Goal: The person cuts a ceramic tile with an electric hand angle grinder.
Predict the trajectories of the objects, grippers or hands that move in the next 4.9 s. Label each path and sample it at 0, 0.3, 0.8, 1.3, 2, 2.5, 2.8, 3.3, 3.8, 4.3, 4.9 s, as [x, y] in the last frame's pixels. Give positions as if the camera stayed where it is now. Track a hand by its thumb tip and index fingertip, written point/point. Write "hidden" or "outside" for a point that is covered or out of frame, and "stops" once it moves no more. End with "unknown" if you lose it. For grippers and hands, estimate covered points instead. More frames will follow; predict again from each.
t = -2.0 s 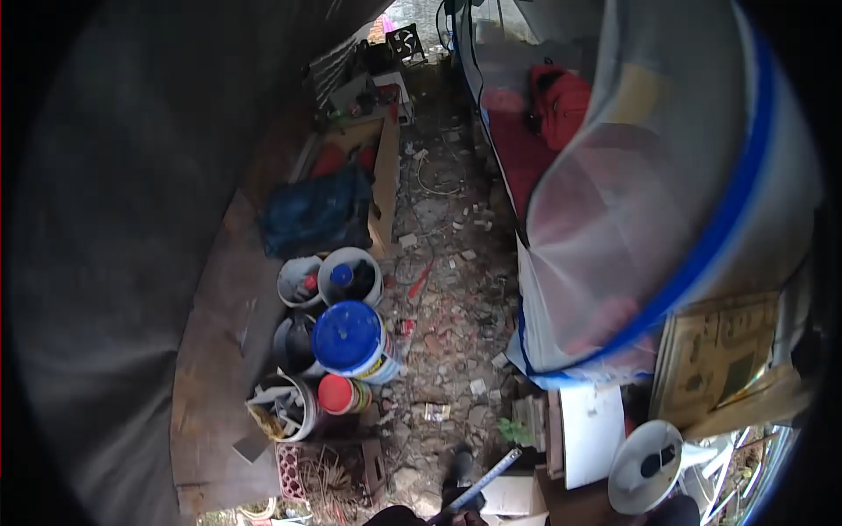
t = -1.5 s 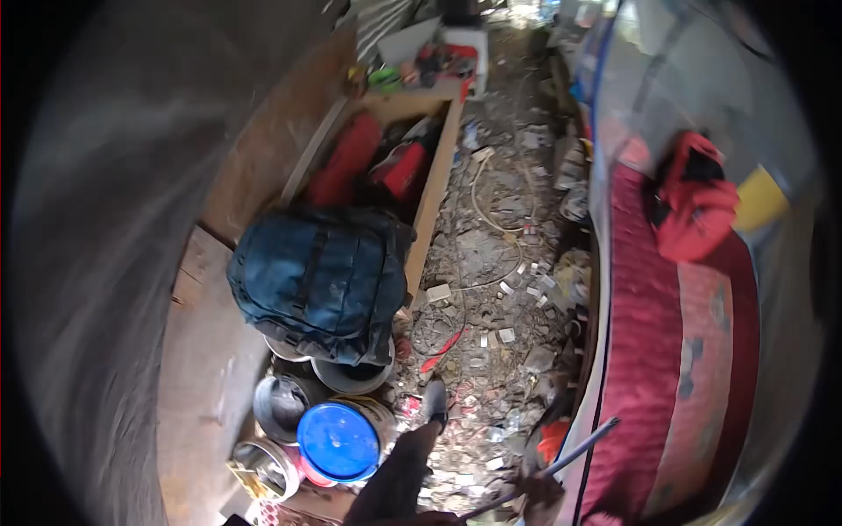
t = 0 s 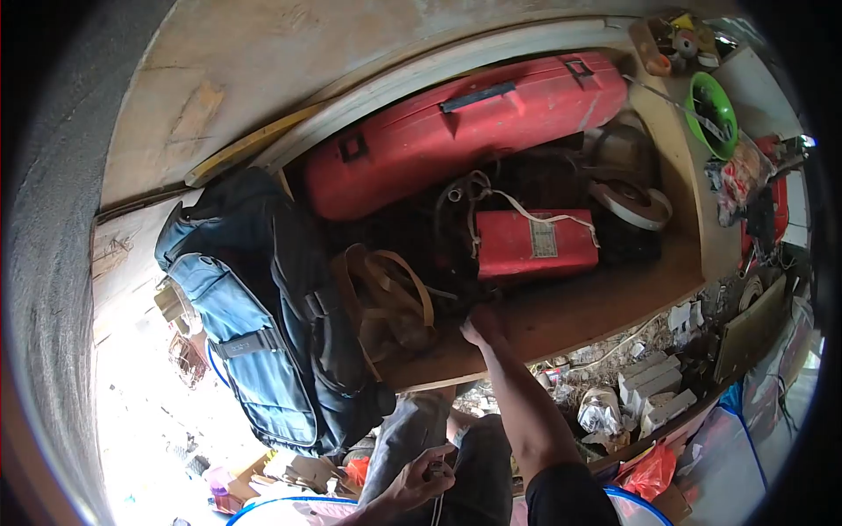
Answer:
orange and black angle grinder: hidden [462, 308] [494, 381] [504, 436] [457, 511] [385, 522] [373, 520] [374, 520] [374, 522] [363, 524] [352, 525]
worn dark grinding disc: hidden hidden [470, 313] [514, 379] [473, 471] [392, 494] [367, 490] [378, 487] [356, 494] [355, 498] [355, 501]
thin metal strip: [438, 500] [454, 492] [488, 499] [507, 515] [401, 495] [348, 477] hidden hidden hidden hidden hidden
left hand: [451, 482]/[450, 450] [446, 462]/[451, 448] [472, 391]/[513, 391] [494, 446]/[509, 412] [420, 498]/[453, 494] [372, 507]/[387, 500] [361, 505]/[380, 498] [361, 505]/[377, 498] [361, 507]/[377, 501] [354, 510]/[366, 506] [344, 513]/[355, 508]
right hand: [459, 323]/[468, 322] [444, 328]/[454, 335] [512, 520]/[505, 510] [575, 476]/[582, 461] [464, 485]/[470, 449] [368, 462]/[391, 458] [343, 493]/[366, 479] [360, 464]/[385, 450] [331, 505]/[346, 483] [335, 494]/[354, 484] [337, 478]/[363, 485]

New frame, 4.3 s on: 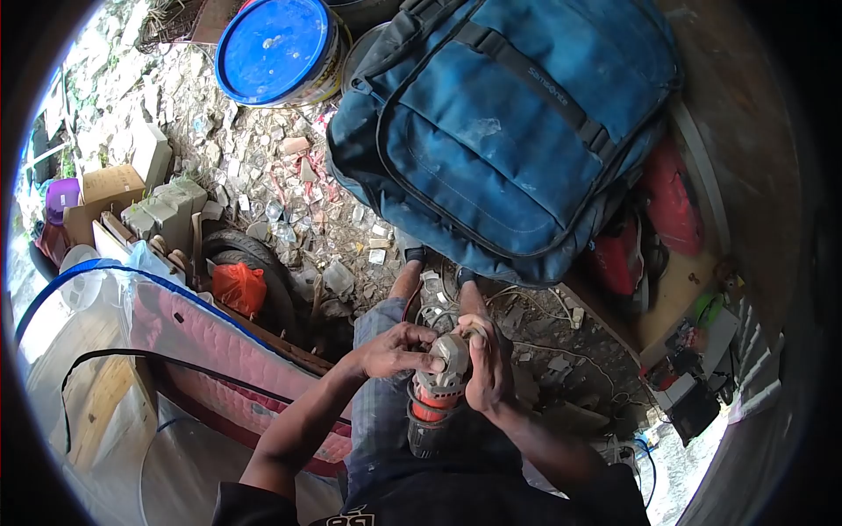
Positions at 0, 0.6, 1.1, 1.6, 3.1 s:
orange and black angle grinder: [435, 392] [429, 392] [419, 391] [407, 398] [392, 388]
worn dark grinding disc: [471, 350] [472, 355] [453, 343] [421, 346] [404, 349]
left hand: [443, 368]/[448, 364] [436, 369]/[437, 364] [423, 372]/[423, 361] [389, 371]/[408, 358] [367, 347]/[406, 334]
right hand: [480, 337]/[461, 328] [479, 313]/[454, 333] [465, 305]/[431, 323] [423, 355]/[409, 323] [408, 367]/[408, 312]

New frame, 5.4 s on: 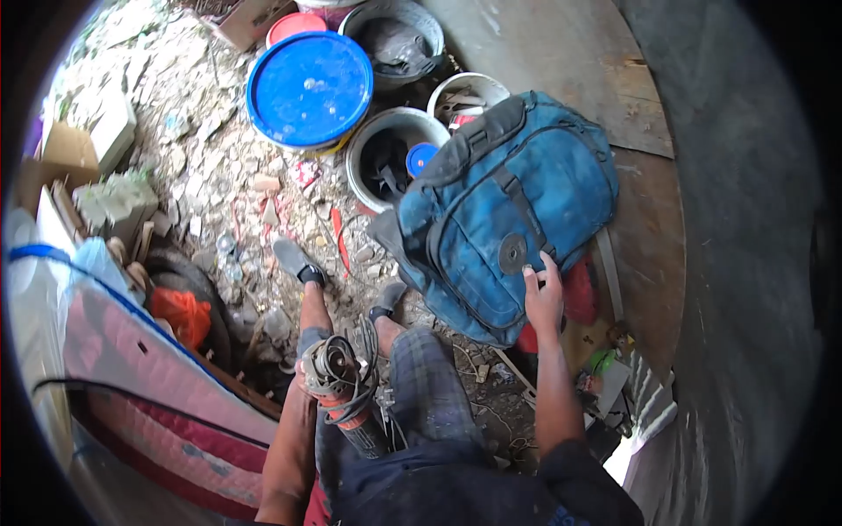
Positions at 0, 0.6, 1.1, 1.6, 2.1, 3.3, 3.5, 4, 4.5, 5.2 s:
orange and black angle grinder: [347, 400] [194, 304] [93, 68] hidden hidden hidden hidden hidden hidden hidden
left hand: [340, 352]/[333, 348] [185, 237]/[202, 231] [92, 57]/[111, 34] unknown
right hand: [530, 276]/[535, 269] [365, 265]/[369, 251] unknown

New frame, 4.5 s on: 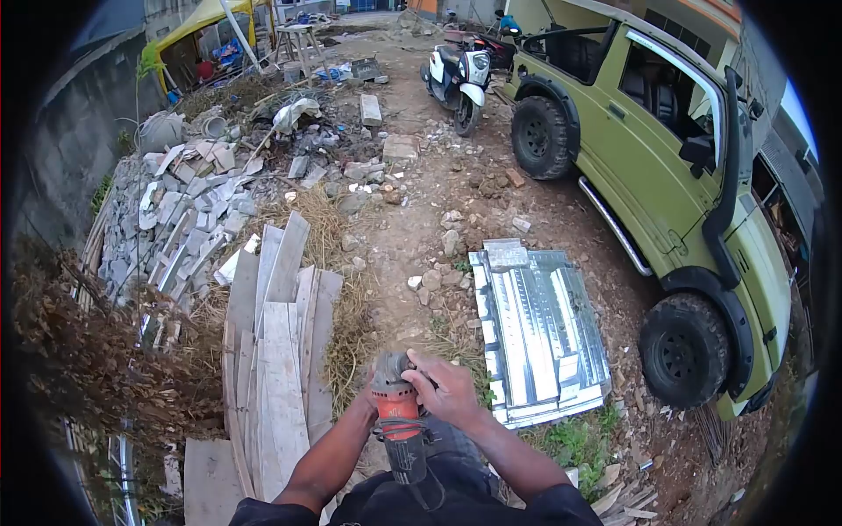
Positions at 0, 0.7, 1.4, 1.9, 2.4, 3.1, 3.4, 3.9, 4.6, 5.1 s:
orange and black angle grinder: [399, 416] [401, 159] [415, 90] [412, 62] [404, 41] [397, 30] [399, 25] [394, 23] [379, 20] [366, 18]
thin metal strip: hidden hidden hidden hidden hidden hidden hidden [404, 23] [384, 19] [373, 17]
left hand: [386, 370]/[418, 362] [381, 140]/[411, 144] [402, 81]/[414, 87] [406, 54]/[415, 60] [401, 39]/[407, 40] [395, 29]/[398, 29] [400, 23]/[402, 23] [391, 23]/[395, 22] [377, 19]/[379, 19] [363, 18]/[365, 18]
right hand: [411, 370]/[414, 349] [402, 125]/[407, 125] [421, 60]/[421, 60] [415, 44]/[416, 43] [415, 34]/[415, 36] [419, 47]/[418, 48] [423, 54]/[422, 54] [413, 34]/[413, 35] [403, 38]/[402, 38] [379, 22]/[380, 22]

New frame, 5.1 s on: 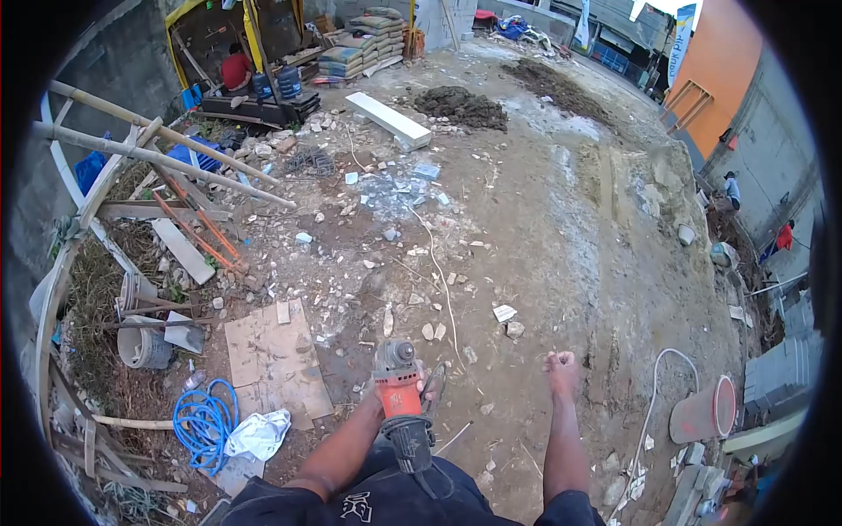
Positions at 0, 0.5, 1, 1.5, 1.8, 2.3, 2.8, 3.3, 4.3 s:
orange and black angle grinder: [401, 401] [413, 199] [398, 106] [362, 71] [351, 67] [337, 57] [317, 63] [309, 63] [317, 60]
thin metal strip: [453, 439] hidden hidden hidden hidden [348, 54] hidden hidden hidden
left hand: [399, 366]/[416, 371] [399, 179]/[423, 185] [392, 101]/[401, 100] [358, 69]/[365, 68] [347, 66]/[354, 65] [333, 57]/[339, 56] [316, 67]/[320, 65] [308, 66]/[311, 64] [314, 63]/[316, 62]
right hand: [548, 356]/[551, 361] [505, 340]/[503, 344] [483, 155]/[486, 154] [433, 136]/[438, 135] [425, 139]/[428, 141] [374, 73]/[375, 72] [334, 94]/[336, 92] [311, 94]/[313, 95] [293, 101]/[290, 103]

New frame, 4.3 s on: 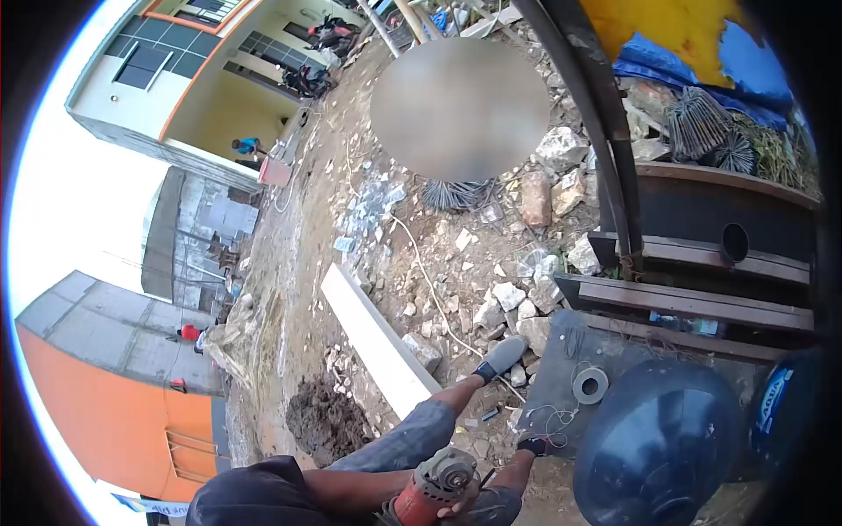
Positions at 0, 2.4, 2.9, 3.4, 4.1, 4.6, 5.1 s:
orange and black angle grinder: [425, 497] [257, 253] [233, 203] [228, 165] [216, 195] [208, 211] [229, 215]
silver and red diamond cutting disc: hidden hidden [287, 134] [218, 129] [200, 148] [192, 205] [196, 218]
left hand: [444, 475]/[453, 511] [275, 231]/[277, 232] [236, 193]/[241, 188] [228, 167]/[233, 156] [216, 196]/[218, 189] [206, 217]/[208, 209] [220, 237]/[222, 234]
right hand: [618, 342]/[628, 329] [502, 358]/[519, 363] [284, 129]/[292, 125] [218, 123]/[223, 125] [200, 145]/[204, 143] [196, 201]/[191, 197] [200, 213]/[194, 213]

